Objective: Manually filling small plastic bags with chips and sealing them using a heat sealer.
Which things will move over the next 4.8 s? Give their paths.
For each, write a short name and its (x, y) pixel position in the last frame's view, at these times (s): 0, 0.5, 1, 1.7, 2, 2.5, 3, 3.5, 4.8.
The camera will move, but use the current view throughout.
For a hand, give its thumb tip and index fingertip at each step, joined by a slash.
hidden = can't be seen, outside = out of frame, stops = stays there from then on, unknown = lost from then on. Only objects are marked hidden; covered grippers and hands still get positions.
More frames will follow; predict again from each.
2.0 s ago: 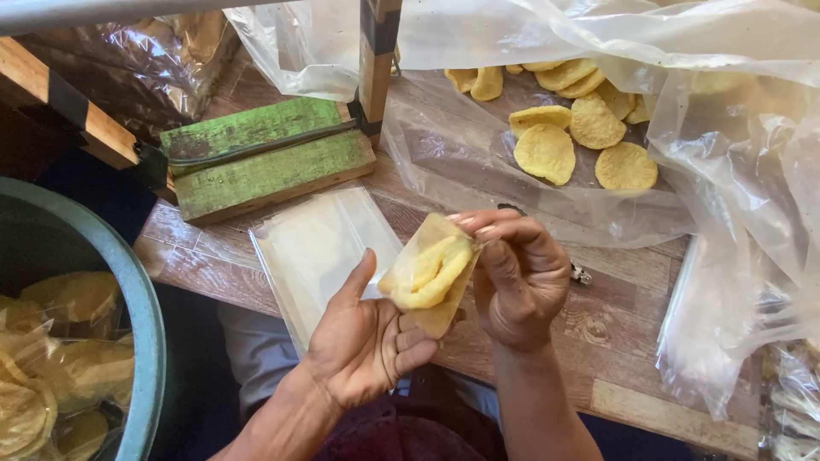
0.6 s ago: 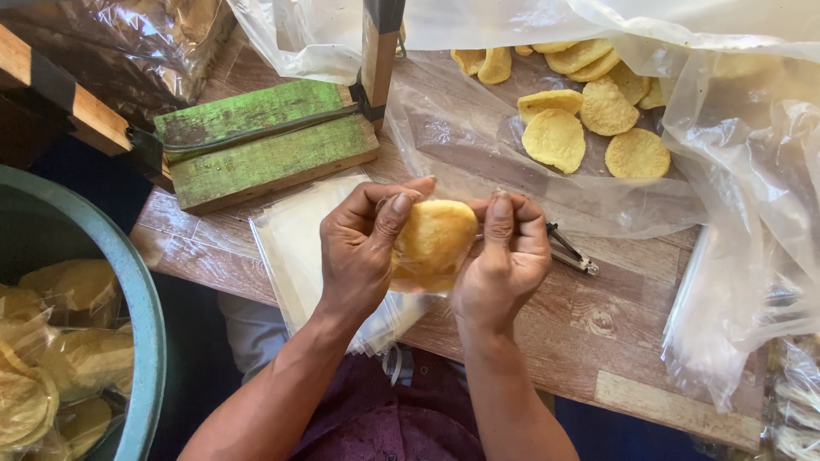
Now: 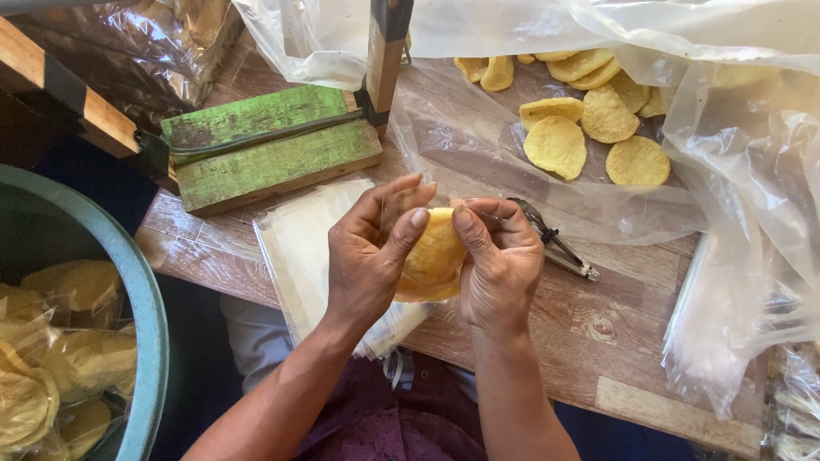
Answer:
small clear bag filled with chips: (430, 252) (432, 255) (431, 254) (429, 256) (431, 256) (431, 246) (403, 217) (299, 176) (237, 115)
left hand: (426, 216)/(418, 176) (430, 207)/(439, 200) (422, 201)/(429, 190) (401, 199)/(376, 150) (392, 200)/(411, 202) (402, 221)/(403, 183) (358, 199)/(360, 183) (217, 131)/(219, 141) (114, 63)/(137, 60)
right hand: (459, 211)/(472, 203) (465, 214)/(476, 219) (488, 215)/(503, 194) (509, 213)/(534, 199) (510, 219)/(498, 214) (489, 236)/(505, 206) (463, 203)/(467, 184) (369, 116)/(368, 116) (310, 36)/(307, 37)

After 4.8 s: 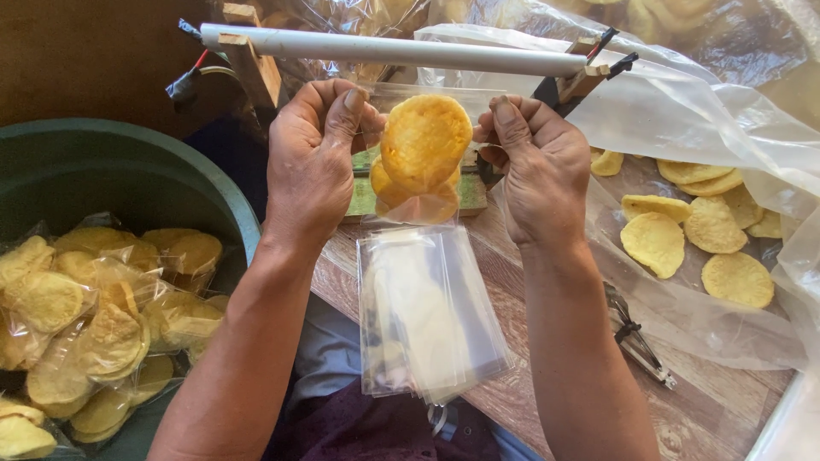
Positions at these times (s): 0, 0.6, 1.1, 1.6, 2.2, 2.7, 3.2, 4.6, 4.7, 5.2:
small clear bag filled with chips: (422, 154) (430, 141) (427, 143) (429, 144) (433, 160) (470, 222) (561, 315) (270, 312) (266, 368) (266, 368)
left hand: (359, 99)/(369, 99) (362, 85)/(370, 87) (361, 84)/(369, 86) (361, 85)/(368, 83) (357, 102)/(365, 104) (414, 176)/(410, 171) (475, 270)/(474, 270) (499, 356)/(495, 306) (498, 351)/(494, 305) (471, 305)/(489, 276)
right hand: (502, 108)/(494, 106) (505, 96)/(499, 95) (504, 95)/(498, 94) (505, 95)/(502, 93) (503, 114)/(497, 108) (545, 195)/(537, 186) (507, 276)/(512, 268) (322, 347)/(323, 271) (324, 364)/(322, 293) (473, 391)/(474, 357)

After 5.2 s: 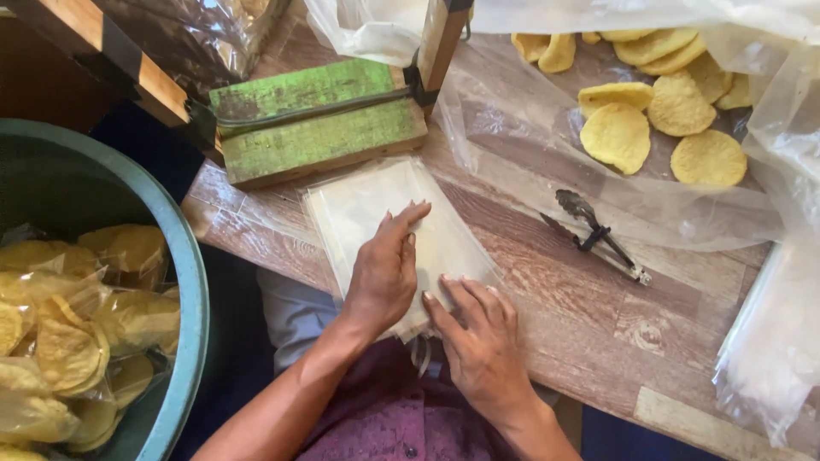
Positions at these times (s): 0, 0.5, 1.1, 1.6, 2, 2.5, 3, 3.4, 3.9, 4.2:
small clear plastic bag: hidden (408, 253) (429, 244) (450, 262) (459, 233) (452, 232) (460, 232) (462, 232) (460, 240) (454, 231)
left hand: (412, 244)/(424, 208) (405, 230)/(415, 209) (451, 315)/(450, 264) (427, 269)/(423, 267) (447, 277)/(444, 280) (483, 302)/(474, 263) (455, 287)/(454, 263) (441, 275)/(437, 259) (453, 289)/(454, 279) (452, 289)/(460, 285)
right hand: (432, 330)/(426, 297) (415, 339)/(408, 296) (448, 308)/(463, 308) (468, 301)/(516, 242) (485, 278)/(479, 250) (482, 273)/(492, 254) (489, 280)/(490, 270) (482, 288)/(490, 262) (481, 282)/(489, 257) (484, 285)/(509, 267)

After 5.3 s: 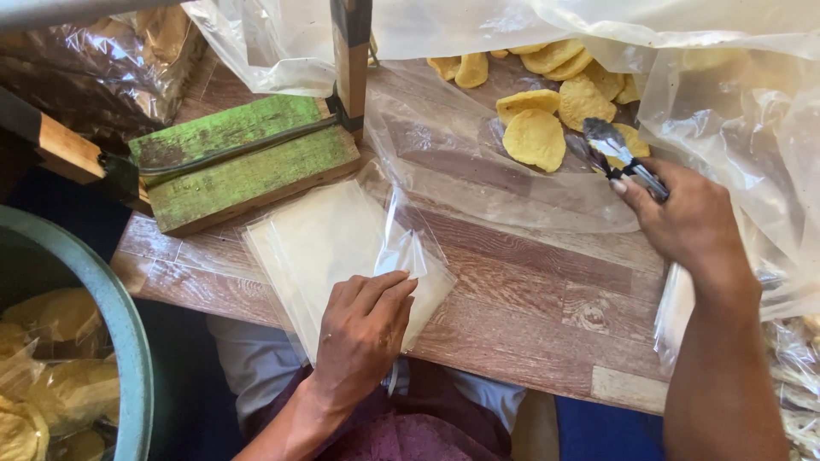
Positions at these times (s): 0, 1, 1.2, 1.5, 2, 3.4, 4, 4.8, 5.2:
small clear plastic bag: (404, 250) (411, 249) (410, 249) (410, 248) (400, 228) (410, 255) (433, 274) (442, 268) (415, 280)
small metal tongs: (624, 161) (578, 164) (570, 164) (580, 175) (543, 322) (485, 358) (478, 315) (471, 304) (453, 304)
round yellow chip: (534, 140) (510, 124) (508, 123) (523, 123) (480, 260) (435, 296) (432, 263) (413, 250) (381, 268)
left hand: (409, 299)/(413, 281) (411, 306)/(415, 283) (413, 306)/(415, 283) (417, 304)/(413, 276) (418, 286)/(413, 251) (467, 372)/(449, 292) (481, 396)/(472, 319) (389, 267)/(355, 210) (378, 259)/(386, 254)
right hand: (621, 185)/(641, 169) (593, 163)/(596, 182) (585, 166)/(586, 179) (600, 182)/(597, 193) (570, 350)/(558, 332) (495, 385)/(498, 371) (492, 343)/(488, 335) (488, 327)/(484, 316) (467, 326)/(465, 313)

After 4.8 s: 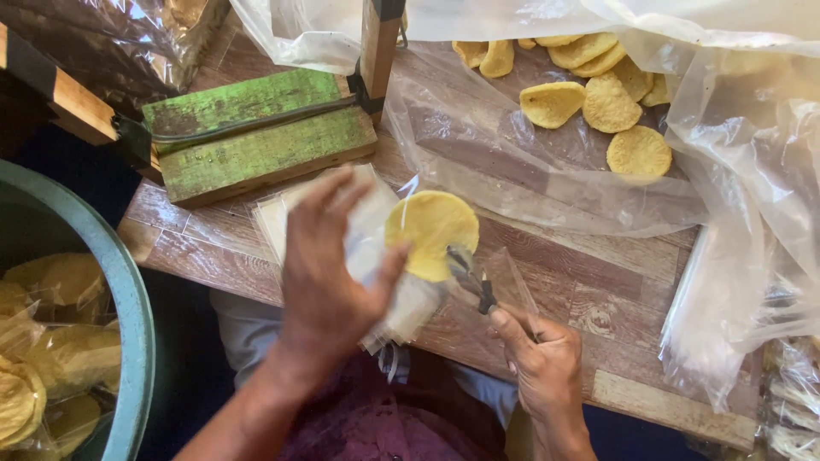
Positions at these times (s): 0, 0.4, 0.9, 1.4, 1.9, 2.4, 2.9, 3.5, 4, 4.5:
small clear plastic bag: (455, 256) (430, 265) (400, 244) (414, 257) (412, 244) (413, 237) (403, 248) (395, 251) stops
small metal tongs: (484, 293) (466, 293) (659, 200) (650, 143) (654, 191) (626, 314) (611, 329) (591, 321) (600, 312) (584, 315)
round yellow chip: (432, 234) (397, 251) (361, 236) (373, 250) (370, 242) stops
bumpy oval yellow chip: (610, 104) (610, 104) (610, 104) (610, 104) (627, 128) (565, 250) (536, 282) (517, 289) (526, 275) (512, 280)
curled yellow chip: (552, 104) (552, 104) (552, 104) (552, 104) (553, 110) (567, 127) stops
left hand: (408, 250)/(378, 189) (394, 242)/(401, 238) (352, 227)/(358, 219) (360, 242)/(370, 232) (339, 228)/(358, 230) (324, 213)/(351, 214) (322, 221)/(352, 208) stops
right hand: (499, 318)/(495, 307) (478, 316)/(475, 303) (664, 220)/(676, 220) (662, 144)/(655, 158) (666, 210)/(660, 215) (660, 341)/(639, 321) (648, 347)/(625, 331) (626, 334)/(605, 331) (635, 327)/(614, 322) (619, 328)/(598, 326)

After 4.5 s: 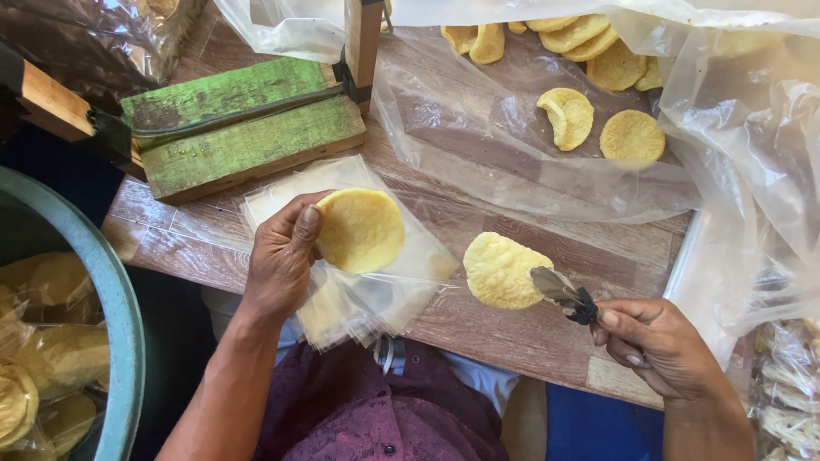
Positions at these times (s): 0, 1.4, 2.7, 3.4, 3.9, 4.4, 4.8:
small clear plastic bag: (389, 243) (399, 265) (367, 240) (365, 243) (364, 244) (371, 247) (376, 247)
small metal tongs: (578, 303) (487, 306) (542, 86) (548, 63) (584, 160) (607, 164) (525, 180)
round yellow chip: (359, 229) (369, 248) (323, 233) (316, 236) (317, 237) (323, 240) (329, 238)
bumpy oval yellow chip: (506, 270) (420, 272) (343, 243) (337, 245) (336, 245) (343, 249) (346, 248)
left hand: (313, 215)/(342, 199) (373, 247)/(384, 222) (315, 248)/(317, 213) (307, 249)/(315, 214) (307, 247)/(315, 212) (316, 251)/(322, 215) (325, 244)/(324, 211)
right hand: (612, 316)/(592, 314) (513, 323)/(500, 309) (540, 98)/(565, 74) (553, 69)/(570, 59) (590, 183)/(608, 160) (629, 183)/(615, 197) (545, 185)/(515, 198)

